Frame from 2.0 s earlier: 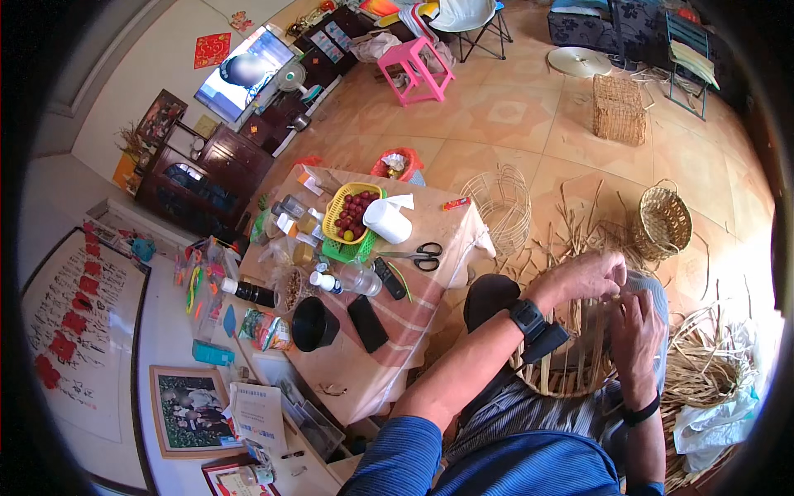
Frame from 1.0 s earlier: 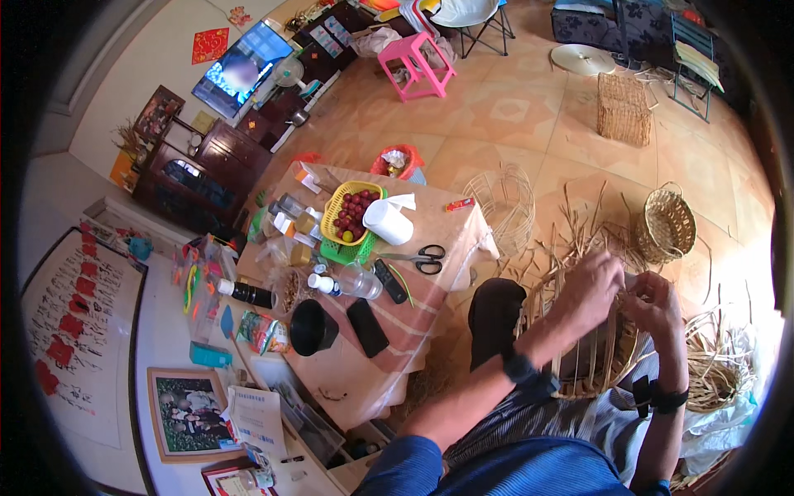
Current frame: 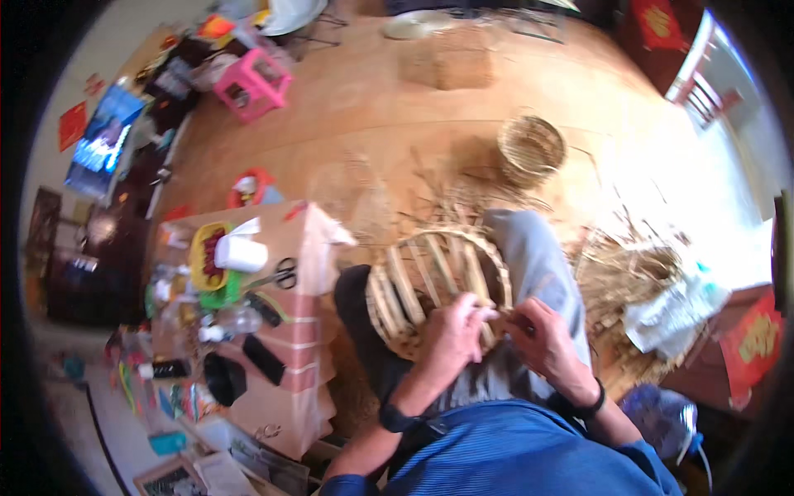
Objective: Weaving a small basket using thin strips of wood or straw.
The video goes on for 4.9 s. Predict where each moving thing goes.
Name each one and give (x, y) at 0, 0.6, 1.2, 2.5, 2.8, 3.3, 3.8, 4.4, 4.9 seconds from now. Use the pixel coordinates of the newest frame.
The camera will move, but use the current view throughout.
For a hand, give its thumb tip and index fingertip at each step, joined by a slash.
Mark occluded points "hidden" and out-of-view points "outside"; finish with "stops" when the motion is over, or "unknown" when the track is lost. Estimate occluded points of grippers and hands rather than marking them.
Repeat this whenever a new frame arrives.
unfinished woven straw basket: (437, 290) (458, 293) (464, 288) (467, 282) (463, 282) (462, 283) (456, 283) (448, 288) (443, 292)
thin straw weaving strip: (501, 314) (495, 347) (498, 325) (490, 343) (485, 346) (485, 347) (482, 342) (499, 336) (508, 340)
left hand: (486, 309)/(488, 313) (495, 322)/(490, 318) (489, 322)/(483, 320) (483, 326)/(473, 306) (479, 328)/(472, 314) (482, 331)/(477, 311) (467, 328)/(463, 304) (498, 345)/(491, 328) (461, 323)/(456, 317)
right hand: (508, 331)/(517, 324) (508, 371)/(514, 365) (511, 338)/(508, 327) (494, 333)/(495, 326) (489, 338)/(491, 330) (490, 343)/(493, 333) (498, 351)/(502, 342) (506, 346)/(509, 361) (511, 353)/(512, 369)

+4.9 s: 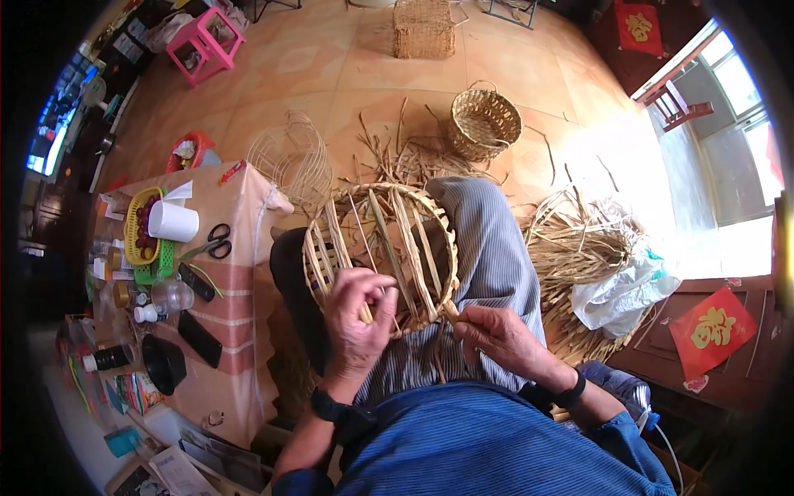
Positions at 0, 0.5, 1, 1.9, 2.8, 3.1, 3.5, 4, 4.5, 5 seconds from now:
unfinished woven straw basket: (380, 258) (380, 258) (382, 251) (383, 250) (364, 252) (381, 250) (378, 247) (387, 254) (378, 252) (380, 251)
thin straw weaving strip: (452, 311) (462, 320) (461, 292) (461, 323) (408, 259) (425, 267) (441, 285) (460, 305) (448, 319) (451, 323)
left hand: (400, 293)/(393, 286) (440, 319)/(434, 300) (440, 313)/(429, 293) (437, 317)/(424, 296) (425, 306)/(425, 283) (446, 306)/(441, 290) (441, 299)/(435, 284) (447, 307)/(441, 295) (426, 309)/(419, 287) (425, 308)/(421, 293)
right hand: (456, 325)/(457, 342) (472, 342)/(478, 344) (481, 284)/(467, 313) (476, 345)/(477, 356) (416, 235)/(421, 232) (429, 247)/(432, 247) (447, 274)/(449, 265) (465, 299)/(468, 299) (449, 307)/(450, 300) (444, 310)/(446, 298)

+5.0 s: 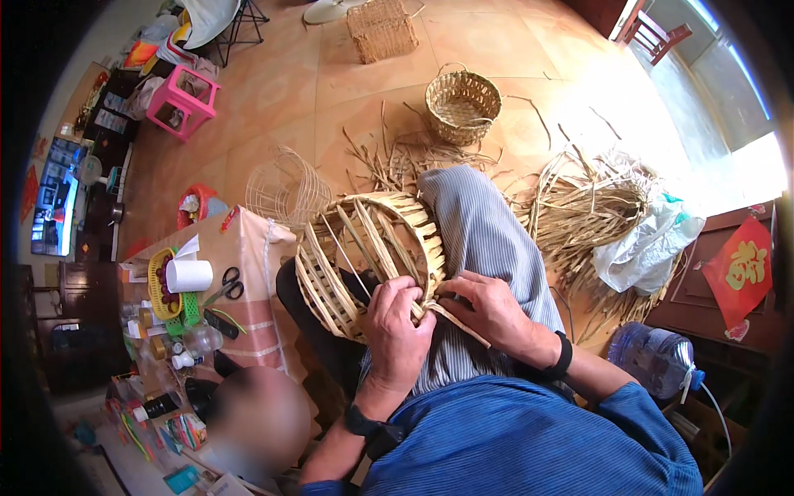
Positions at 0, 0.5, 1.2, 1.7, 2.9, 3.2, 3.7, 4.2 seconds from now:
unfinished woven straw basket: (370, 264) (372, 257) (366, 251) stops
thin straw weaving strip: (454, 320) (442, 314) (442, 298) (431, 289) (396, 264) (396, 265) (407, 267) (402, 267)
left hand: (426, 310)/(417, 296) (419, 303)/(410, 288) (409, 291)/(407, 269) (414, 289)/(407, 276) (408, 292)/(391, 257) (402, 297)/(393, 257) (402, 296)/(394, 269) (410, 285)/(393, 258)
right hand: (444, 308)/(445, 296) (437, 306)/(438, 291) (443, 298)/(451, 306) (440, 305)/(451, 310) (387, 243)/(398, 243) (386, 246)/(401, 242) (381, 239)/(386, 236) (426, 284)/(412, 275)

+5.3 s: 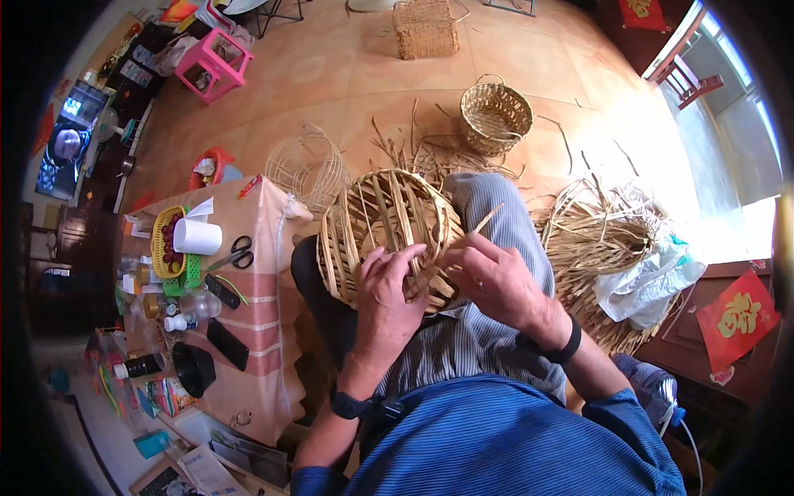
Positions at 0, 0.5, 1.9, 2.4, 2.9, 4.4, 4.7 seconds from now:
thin straw weaving strip: (428, 270) (452, 270) (416, 292) (422, 299) (445, 316) (426, 315) (424, 314)
left hand: (426, 288)/(421, 244) (435, 284)/(432, 261) (419, 290)/(413, 268) stops
right hand: (451, 282)/(445, 267) (444, 301)/(456, 298) (428, 324)/(426, 314) (440, 330)/(445, 322) (477, 353)/(481, 341) (432, 301)/(423, 314) (430, 298)/(420, 307)

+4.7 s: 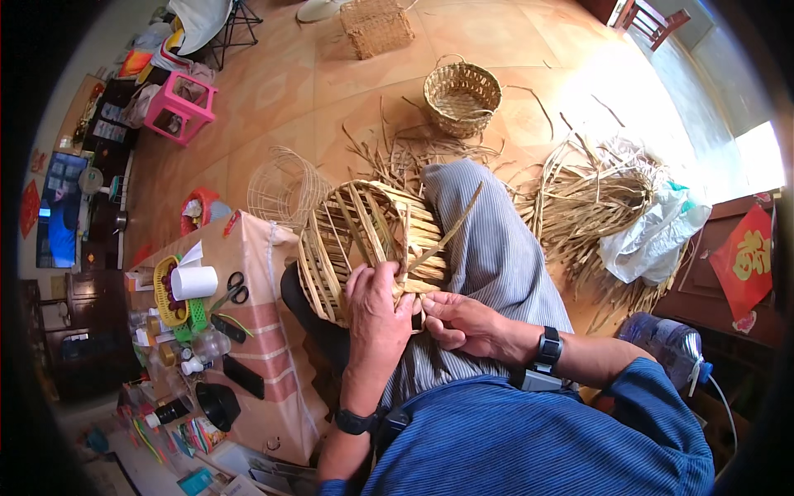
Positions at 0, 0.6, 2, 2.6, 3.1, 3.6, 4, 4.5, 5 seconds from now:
thin straw weaving strip: (422, 316) (420, 317) (431, 316) (428, 312) (428, 318) (438, 291) (430, 281) (437, 281) (421, 285)
left hand: (408, 296)/(396, 270) (409, 298)/(393, 279) (414, 295)/(394, 276) (417, 289)/(397, 275) (413, 298)/(395, 273) (419, 290)/(411, 266) (421, 285)/(406, 249) (420, 286)/(410, 253) (425, 289)/(410, 255)
right hand: (426, 299)/(416, 310) (426, 307)/(417, 317) (430, 294)/(426, 314) (427, 296)/(433, 319) (436, 302)/(448, 299) (446, 293)/(453, 293) (441, 284)/(449, 285) (450, 291)/(461, 289) (436, 296)/(430, 287)

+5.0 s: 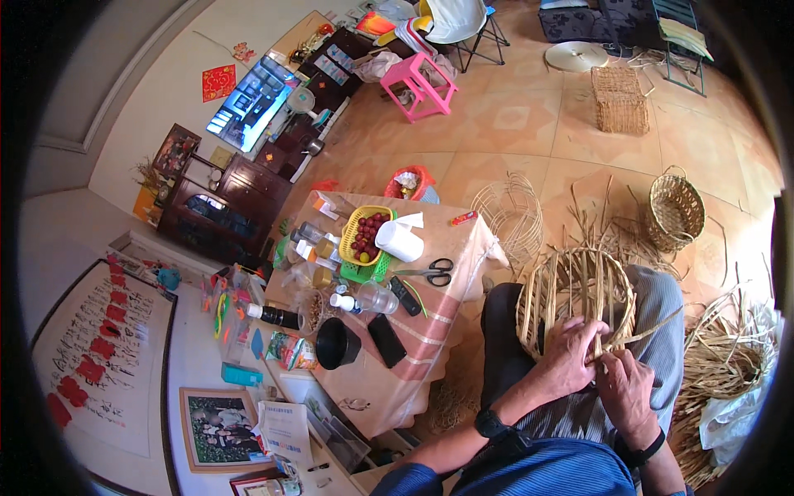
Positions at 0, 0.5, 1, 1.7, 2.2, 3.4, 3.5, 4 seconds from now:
thin straw weaving strip: (597, 356) (594, 353) (604, 354) (582, 361) (601, 344) (626, 354) (632, 352) (562, 400)
left hand: (595, 361)/(602, 329) (588, 367)/(600, 335) (593, 371)/(605, 342) (570, 366)/(581, 344) (586, 369)/(581, 344) (589, 362)/(584, 347) (590, 364)/(585, 342) (584, 364)/(591, 342)
right hand: (599, 371)/(604, 360) (598, 367)/(604, 364) (597, 366)/(604, 361) (551, 394)/(556, 379) (595, 338)/(599, 342) (633, 352)/(640, 348) (661, 339)/(656, 342) (565, 401)/(574, 391)

